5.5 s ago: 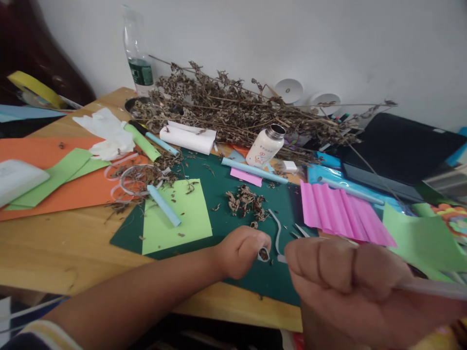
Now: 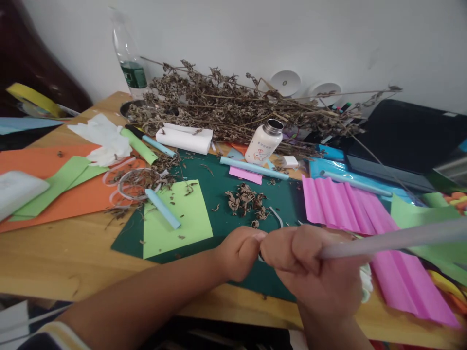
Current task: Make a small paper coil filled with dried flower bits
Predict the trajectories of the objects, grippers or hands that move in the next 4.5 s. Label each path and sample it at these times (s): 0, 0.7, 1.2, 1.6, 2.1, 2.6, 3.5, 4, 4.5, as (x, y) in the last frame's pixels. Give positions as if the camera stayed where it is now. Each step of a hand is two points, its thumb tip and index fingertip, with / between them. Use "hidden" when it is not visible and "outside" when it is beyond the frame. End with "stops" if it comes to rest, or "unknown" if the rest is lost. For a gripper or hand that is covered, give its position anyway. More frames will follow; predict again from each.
light blue paper tube: (259, 251) (259, 251) (260, 252) (262, 253) (260, 248) (258, 244) (257, 252) (216, 208) (215, 215)
long translucent stick: (354, 248) (381, 244) (356, 253) (387, 216) hidden hidden (290, 198) (265, 192) (277, 195)
right hand: (378, 248)/(317, 274) (450, 257)/(346, 275) (369, 258)/(307, 274) (385, 213)/(336, 249) (354, 243)/(308, 271) (424, 243)/(353, 273) unknown

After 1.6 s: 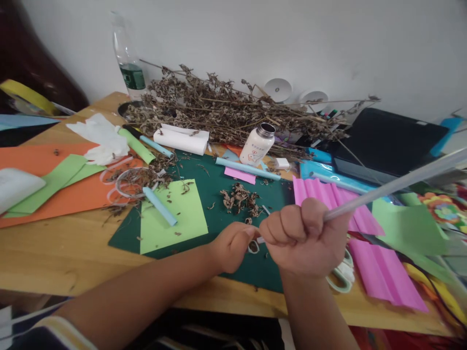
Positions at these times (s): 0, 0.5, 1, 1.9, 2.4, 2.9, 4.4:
light blue paper tube: (253, 246) (252, 242) (250, 239) (249, 245) (211, 205) (210, 213) (218, 205)
long translucent stick: (350, 206) (360, 214) outside (279, 196) (258, 192) (267, 193) (267, 193)
right hand: (351, 204)/(314, 237) (325, 228)/(290, 256) (378, 226)/(326, 256) unknown

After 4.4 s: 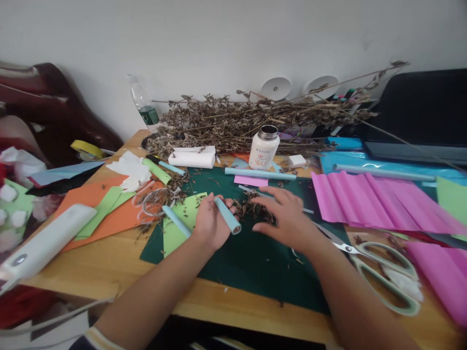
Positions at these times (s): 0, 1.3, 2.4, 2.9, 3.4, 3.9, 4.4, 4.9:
light blue paper tube: (227, 215) (249, 266) hidden hidden (268, 267) (269, 269) (268, 267) (268, 265)
long translucent stick: (270, 197) (271, 197) (332, 244) (318, 261) (433, 261) (321, 254) (319, 261) hidden
left hand: (216, 195)/(222, 201) (284, 294)/(252, 275) unknown
right hand: (256, 224)/(254, 201) (276, 202)/(277, 199) (341, 259)/(308, 278) (284, 286)/(278, 303) (431, 269)/(367, 285) (316, 273)/(298, 290) (321, 281)/(299, 292) unknown

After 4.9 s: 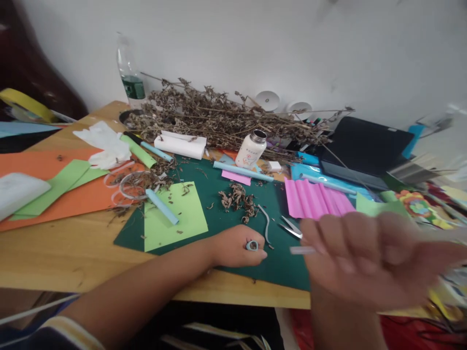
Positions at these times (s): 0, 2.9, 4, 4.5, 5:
long translucent stick: (423, 236) (343, 202) (310, 227) (323, 230) (340, 215)
right hand: (458, 240)/(372, 262) (349, 204)/(320, 228) (313, 238)/(287, 253) (309, 244)/(281, 257) (355, 226)/(307, 248)

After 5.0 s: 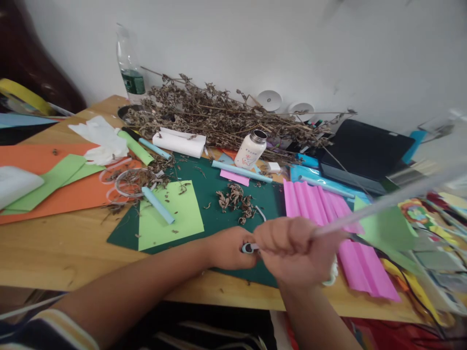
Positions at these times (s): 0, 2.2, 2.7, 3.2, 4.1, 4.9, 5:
light blue paper tube: (247, 248) (244, 246) hidden hidden (205, 201) (218, 204) (223, 215)
long translucent stick: (343, 222) (356, 241) (330, 253) (357, 226) hidden (257, 192) (257, 192)
right hand: (358, 234)/(306, 255) (383, 252)/(314, 262) (333, 269)/(286, 267) (305, 251)/(274, 261) (241, 207)/(240, 187) (258, 199)/(255, 195) (252, 203)/(249, 198)

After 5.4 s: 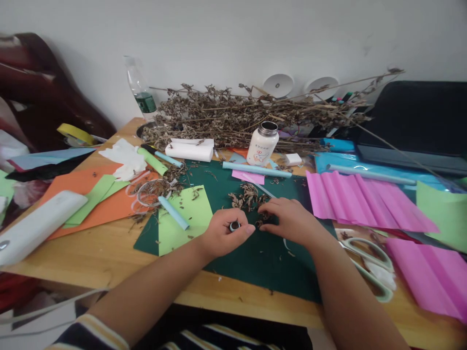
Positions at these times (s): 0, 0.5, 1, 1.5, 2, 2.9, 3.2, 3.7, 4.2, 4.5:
light blue paper tube: (233, 227) (234, 218) (240, 215) (240, 218) (229, 205) (253, 238) (251, 236) (253, 240) (250, 235) (253, 236)
small dried flower bit: hidden hidden hidden hidden (268, 205) (255, 235) (252, 233) (252, 239) (249, 235) (254, 235)
left hand: (252, 226)/(242, 234) (254, 221)/(246, 224) (249, 215)/(250, 218) (251, 218)/(251, 224) (236, 202)/(235, 205) (273, 241)/(279, 237) (266, 238)/(277, 238) (267, 243)/(270, 248) (266, 240)/(264, 245) (271, 239)/(269, 245)
right hand: (263, 227)/(260, 215) (261, 216)/(258, 211) (264, 215)/(260, 210) (258, 220)/(256, 218) (273, 205)/(270, 208) (258, 232)/(258, 236) (256, 233)/(251, 235) (259, 237)/(254, 239) (266, 251)/(250, 245) (273, 242)/(258, 235)

